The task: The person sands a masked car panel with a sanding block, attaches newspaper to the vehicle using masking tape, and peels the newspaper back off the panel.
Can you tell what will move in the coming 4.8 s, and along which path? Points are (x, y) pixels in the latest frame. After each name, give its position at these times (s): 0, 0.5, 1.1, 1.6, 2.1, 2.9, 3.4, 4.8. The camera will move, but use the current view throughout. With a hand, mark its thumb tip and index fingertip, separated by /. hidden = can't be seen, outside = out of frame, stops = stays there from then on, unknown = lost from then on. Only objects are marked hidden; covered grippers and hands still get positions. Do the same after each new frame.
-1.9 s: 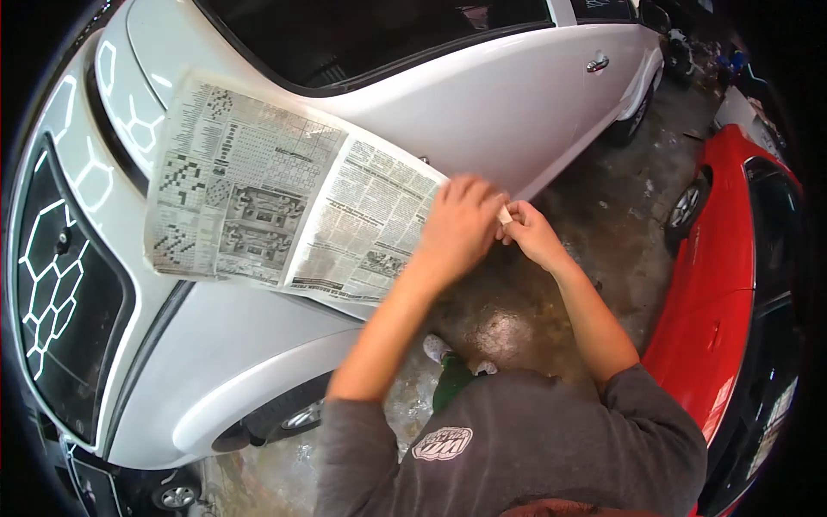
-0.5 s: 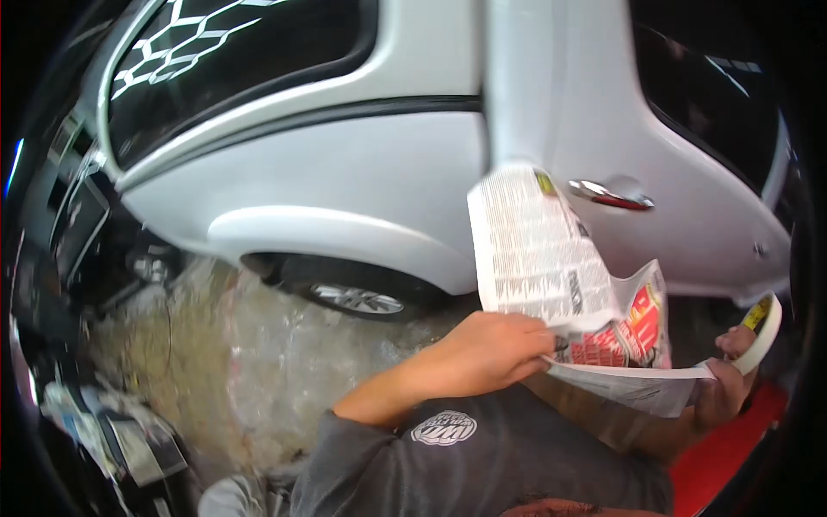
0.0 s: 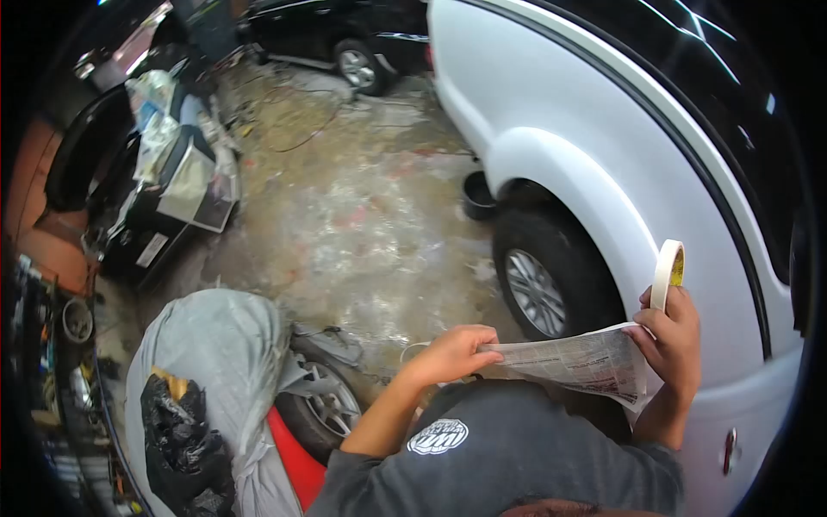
newspaper sheet with crossword puzzles: (581, 362) (416, 187) (309, 79) hidden hidden (254, 43) (240, 42) (182, 68)
roll of masking tape: (668, 274) (482, 121) (331, 37) hidden hidden (270, 14) (251, 17) (164, 77)
left hand: (501, 359)/(491, 353) (388, 196)/(381, 196) (284, 83)/(282, 82) unknown
right hand: (630, 333)/(643, 318) (472, 153)/(472, 135) (325, 46)/(331, 46) unknown

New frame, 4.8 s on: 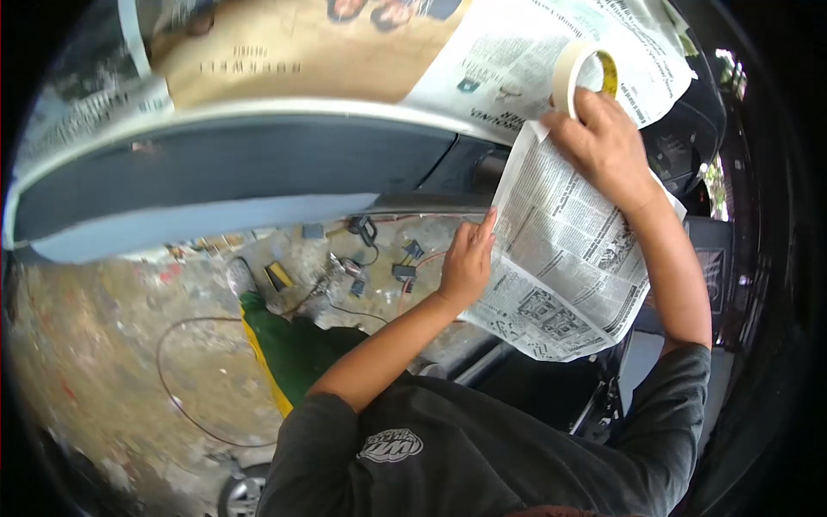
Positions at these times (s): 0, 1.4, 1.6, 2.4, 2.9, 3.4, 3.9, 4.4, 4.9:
newspaper sheet with crossword puzzles: (562, 252) (575, 276) (578, 292) (569, 278) (571, 276) (564, 278) (535, 304) (553, 274) (553, 271)
roll of masking tape: (585, 80) hidden hidden hidden hidden hidden (588, 211) (575, 93) (589, 96)
right hand: (561, 135)/(552, 119) (542, 145)/(538, 136) (543, 146)/(540, 136) (545, 139)/(546, 132) (562, 134)/(558, 126) (562, 140)/(558, 131) (566, 248)/(556, 241) (558, 140)/(554, 128) (564, 135)/(557, 121)

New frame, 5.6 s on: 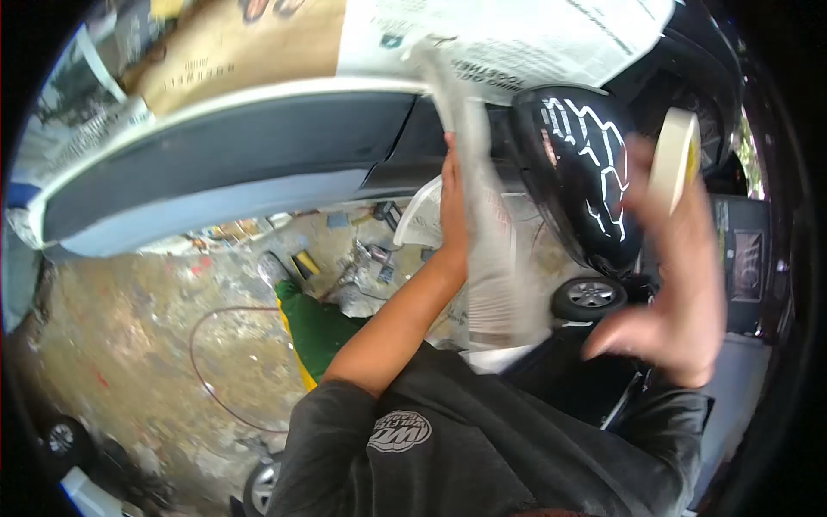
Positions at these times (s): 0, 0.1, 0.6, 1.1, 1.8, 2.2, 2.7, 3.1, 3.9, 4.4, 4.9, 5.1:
newspaper sheet with crossword puzzles: (488, 233) (439, 231) (523, 177) (579, 227) (513, 227) (507, 222) (495, 226) (498, 229) (498, 226) (493, 222) (499, 218) (492, 233)
roll of masking tape: (675, 160) (610, 282) (630, 288) (550, 108) (551, 35) (559, 44) (570, 65) (575, 50) (581, 71) (585, 58) (571, 57) (564, 71)
left hand: (505, 191)/(469, 142) (499, 205)/(471, 158) (476, 201)/(472, 154) (485, 202)/(465, 140) (472, 202)/(451, 141) (468, 198)/(452, 142) (461, 205)/(454, 171) (454, 197)/(438, 145) (457, 190)/(439, 133) (448, 187)/(438, 131) (454, 190)/(439, 134) (455, 191)/(445, 143)
right hand: (574, 325)/(613, 167) (504, 388)/(552, 267) (585, 287)/(592, 283) (455, 146)/(461, 80) (504, 71)/(506, 67) (507, 86)/(511, 78) (512, 99)/(523, 95) (509, 69)/(532, 77) (515, 90)/(541, 98) (524, 80)/(540, 83) (539, 96)/(527, 75) (531, 120)/(518, 93)

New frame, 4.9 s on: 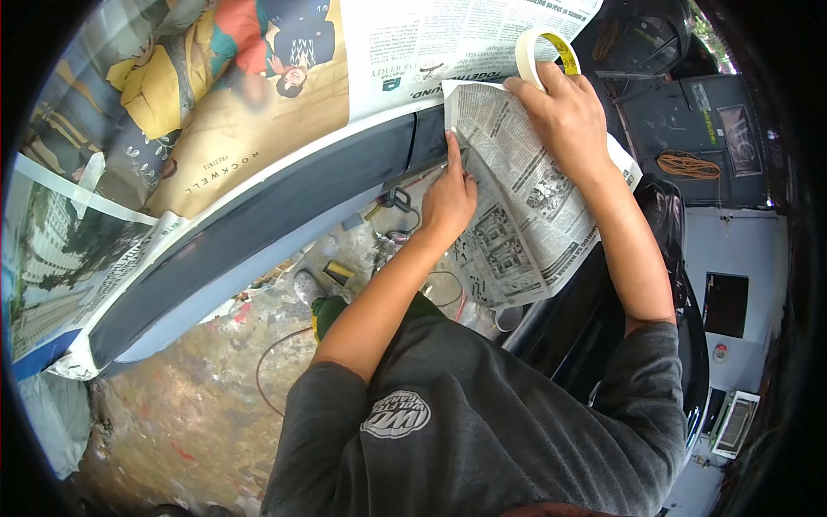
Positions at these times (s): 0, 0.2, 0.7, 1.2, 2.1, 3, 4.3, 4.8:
newspaper sheet with crossword puzzles: (519, 200) (518, 213) (510, 198) (512, 204) (516, 203) (500, 219) (512, 195) (509, 206)
roll of masking tape: (548, 61) (547, 79) (567, 68) (555, 55) (556, 57) (547, 108) (551, 46) (542, 50)
left hand: (470, 180)/(441, 135) (471, 179)/(448, 141) (468, 181)/(440, 134) (467, 181)/(439, 137) (464, 177)/(440, 129) (458, 175)/(441, 127) stops
right hand: (529, 101)/(516, 86) (530, 126)/(516, 108) (532, 101)/(527, 90) (525, 91)/(516, 77) (533, 96)/(518, 78) (527, 151)/(515, 134) (519, 84)/(519, 73) (500, 87)/(506, 72)

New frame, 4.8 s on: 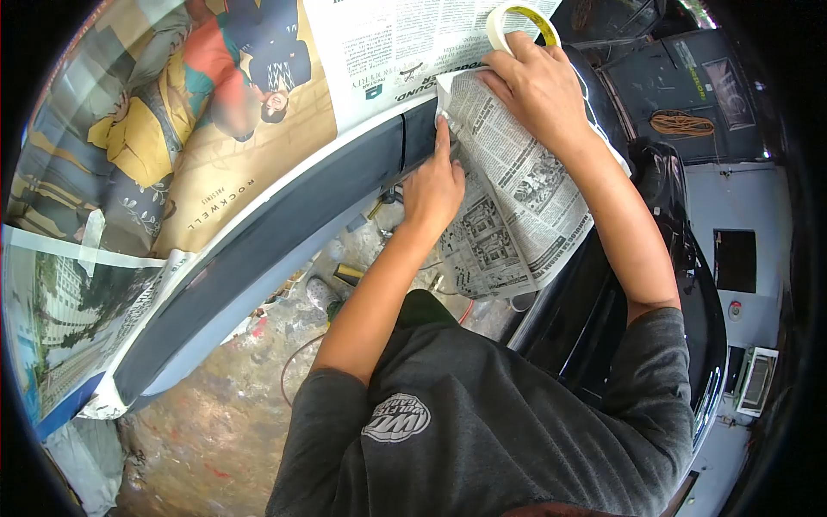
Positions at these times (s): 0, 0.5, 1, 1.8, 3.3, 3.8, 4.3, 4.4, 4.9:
newspaper sheet with crossword puzzles: (510, 194) (487, 208) (492, 191) (490, 194) (493, 197) (493, 196) (498, 198) (495, 195) (513, 206)
roll of masking tape: (523, 34) (504, 77) (516, 30) (515, 33) (509, 27) (509, 8) (563, 1) (620, 27) (641, 87)
left hand: (456, 165)/(434, 119) (451, 161)/(434, 114) (448, 151)/(434, 107) (446, 148)/(437, 107) (445, 152)/(436, 106) (452, 152)/(438, 105) (454, 153)/(436, 106) (451, 153)/(434, 104) (461, 153)/(438, 102)
right hand: (487, 77)/(491, 61) (495, 127)/(487, 115) (495, 77)/(498, 71) (493, 77)/(496, 71) (479, 69)/(477, 58) (464, 67)/(457, 26) (484, 63)/(499, 5) (519, 75)/(549, 20) (535, 257)/(543, 240)

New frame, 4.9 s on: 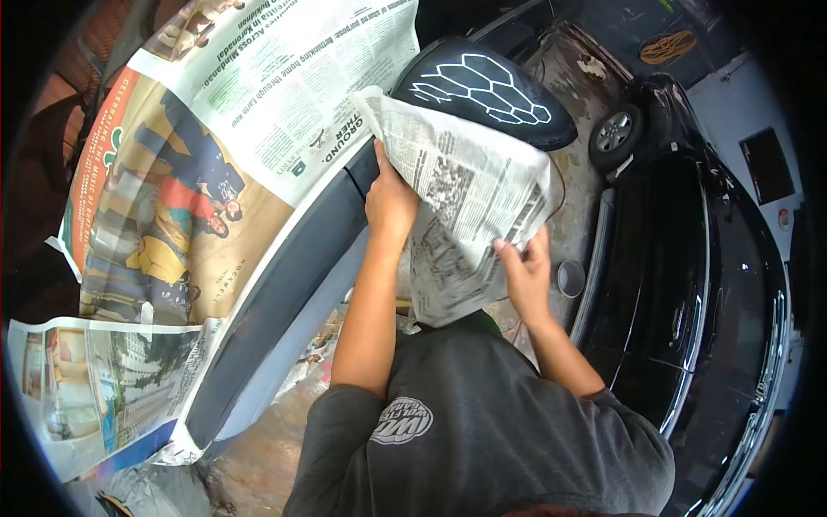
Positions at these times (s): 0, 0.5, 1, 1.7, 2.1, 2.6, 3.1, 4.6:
newspaper sheet with crossword puzzles: (465, 207) (481, 159) (485, 157) (485, 128) (485, 128) (485, 128) (485, 128) hidden
roll of masking tape: (497, 36) (551, 62) (519, 50) (471, 151) (458, 178) hidden hidden hidden
left hand: (407, 178)/(371, 143) (412, 182)/(377, 167) (513, 209)/(489, 196) (521, 181)/(511, 180) (522, 181)/(510, 173) (480, 215)/(477, 203) (442, 201)/(438, 194) (384, 170)/(375, 173)
right hand: (496, 248)/(502, 228) (526, 98)/(538, 90) (507, 87)/(506, 75) (475, 194)/(469, 196) (461, 171)/(457, 164) (482, 188)/(478, 180) (496, 185)/(495, 178) (522, 166)/(523, 159)

